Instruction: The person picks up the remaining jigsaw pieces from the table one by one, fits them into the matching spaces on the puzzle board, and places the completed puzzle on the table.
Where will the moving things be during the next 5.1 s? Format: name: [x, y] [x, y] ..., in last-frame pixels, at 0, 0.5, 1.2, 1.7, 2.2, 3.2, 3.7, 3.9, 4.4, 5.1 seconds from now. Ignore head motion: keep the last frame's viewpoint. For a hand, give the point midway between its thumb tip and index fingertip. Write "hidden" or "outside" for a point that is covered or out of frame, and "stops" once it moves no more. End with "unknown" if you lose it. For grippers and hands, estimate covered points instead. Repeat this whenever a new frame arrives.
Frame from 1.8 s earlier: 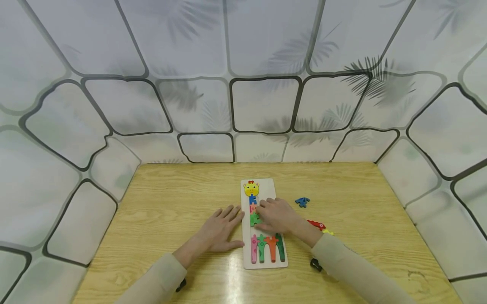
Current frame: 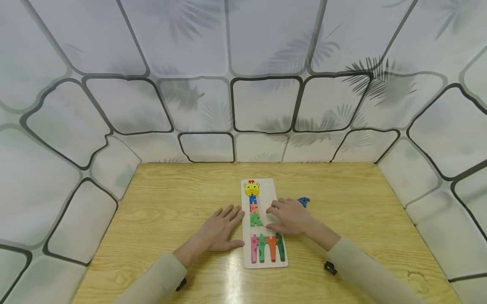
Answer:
long red jigsaw piece: [313, 223] [313, 223] [313, 223] [313, 223] [313, 223] [310, 222] [310, 222] [310, 222] [307, 222] [303, 221]
right hand: [267, 220] [275, 219] [287, 220] [295, 221] [300, 222] [308, 224] [309, 225] [309, 225] [307, 224] [302, 223]

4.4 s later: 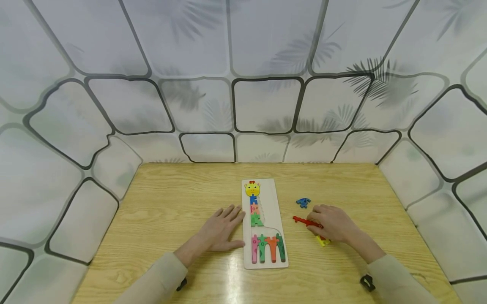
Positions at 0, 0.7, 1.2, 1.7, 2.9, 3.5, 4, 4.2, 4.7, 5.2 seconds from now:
long red jigsaw piece: [308, 222] [303, 220] [299, 218] [295, 218] [294, 222] stops
right hand: [308, 225] [303, 223] [299, 222] [297, 222] [296, 220] [295, 223] [291, 224] [290, 224] [291, 223] [294, 222]

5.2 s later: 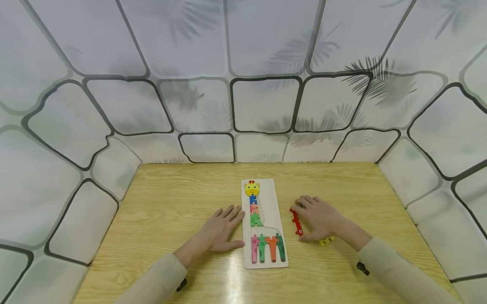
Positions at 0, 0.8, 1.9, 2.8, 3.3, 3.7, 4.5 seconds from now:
long red jigsaw piece: [297, 222] [296, 219] [296, 217] [286, 215] [279, 214] [274, 213] [267, 212]
right hand: [294, 222] [293, 220] [293, 217] [283, 214] [276, 213] [271, 213] [264, 212]

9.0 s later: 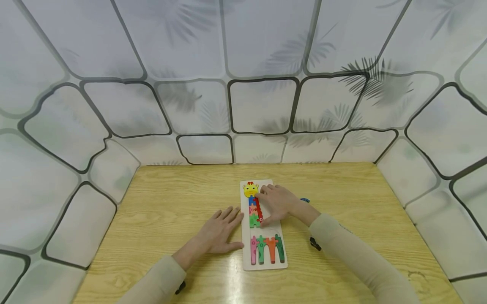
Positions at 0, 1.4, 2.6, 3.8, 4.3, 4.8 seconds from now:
right hand: [256, 210] [269, 209] [288, 215] [306, 230] [311, 234] [313, 236]

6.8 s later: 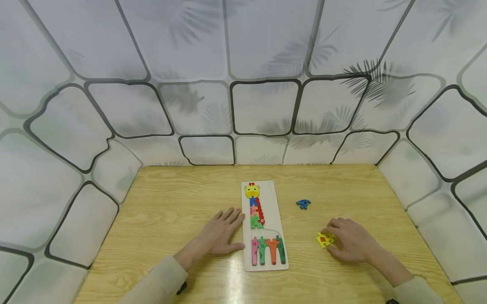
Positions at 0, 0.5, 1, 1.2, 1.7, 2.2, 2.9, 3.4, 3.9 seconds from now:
yellow jigsaw piece with red spots: [326, 240] [326, 240] [323, 240] [323, 241] [317, 241] [311, 240] [299, 240] [290, 238] [284, 236]
right hand: [324, 240] [324, 241] [321, 241] [320, 241] [314, 242] [308, 242] [296, 242] [288, 239] [282, 238]

